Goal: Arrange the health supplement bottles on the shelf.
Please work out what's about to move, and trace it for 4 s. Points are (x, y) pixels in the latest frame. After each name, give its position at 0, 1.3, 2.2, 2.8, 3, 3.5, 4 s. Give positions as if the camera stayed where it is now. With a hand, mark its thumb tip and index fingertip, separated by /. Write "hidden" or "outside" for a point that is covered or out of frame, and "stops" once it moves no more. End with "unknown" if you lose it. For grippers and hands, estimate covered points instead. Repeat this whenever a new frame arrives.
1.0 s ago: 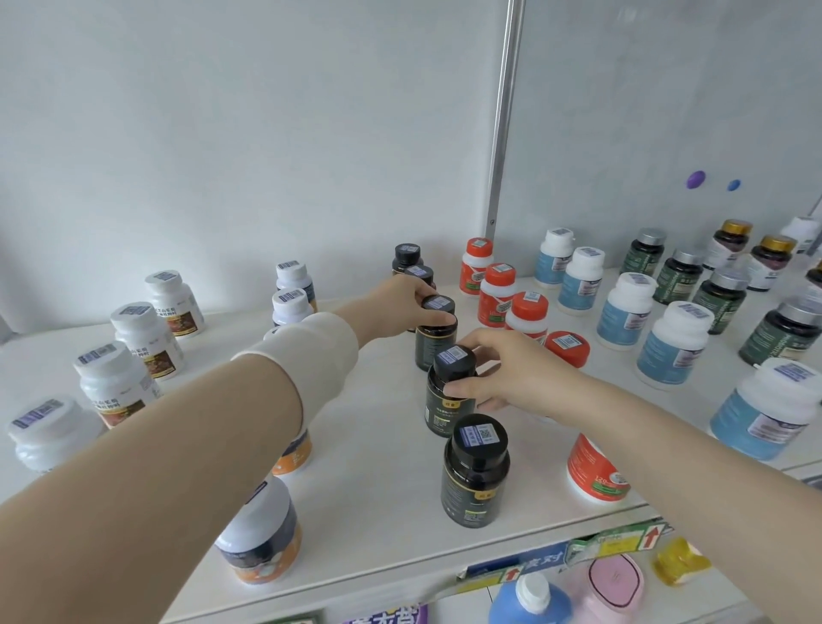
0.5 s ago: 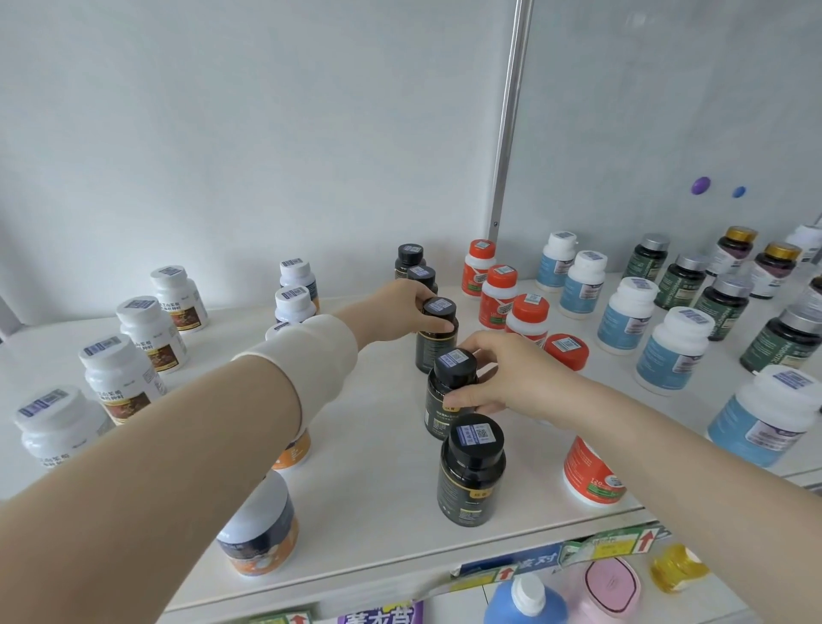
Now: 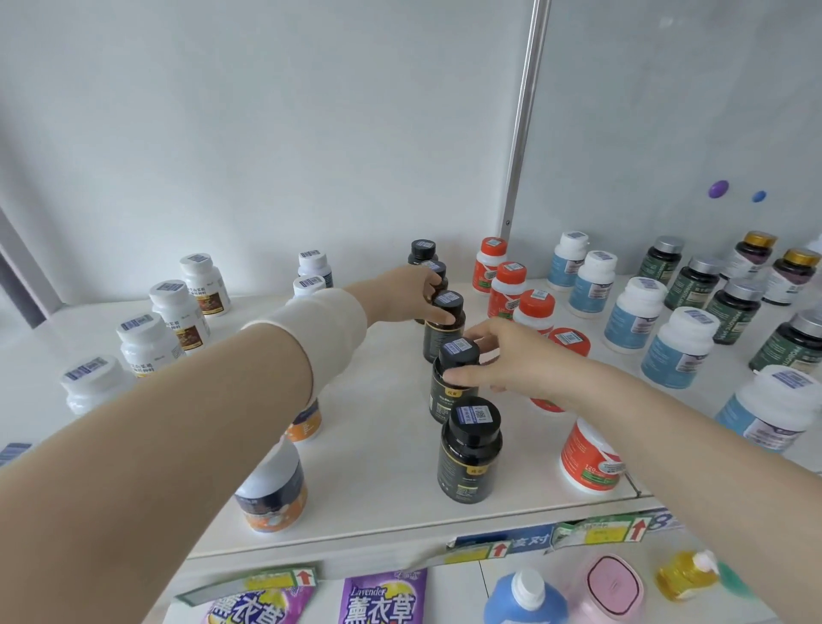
white bottle with blue and orange label: (304, 418) (281, 393) stops
white bottle with brown and gold label: (152, 346) (152, 346) (152, 346) (152, 346) (152, 337) (168, 337) (172, 338)
left hand: (453, 317)/(439, 282) (320, 340)/(312, 326) (196, 285)/(214, 251) (82, 340)/(109, 303) (126, 337)/(146, 297) (159, 345)/(167, 326) (153, 347)/(171, 315)
right hand: (437, 372)/(450, 338) (277, 413)/(288, 371) (270, 331)/(297, 284) (128, 381)/(157, 321) (88, 409)/(141, 351) (89, 408)/(115, 372) (85, 403)/(135, 355)

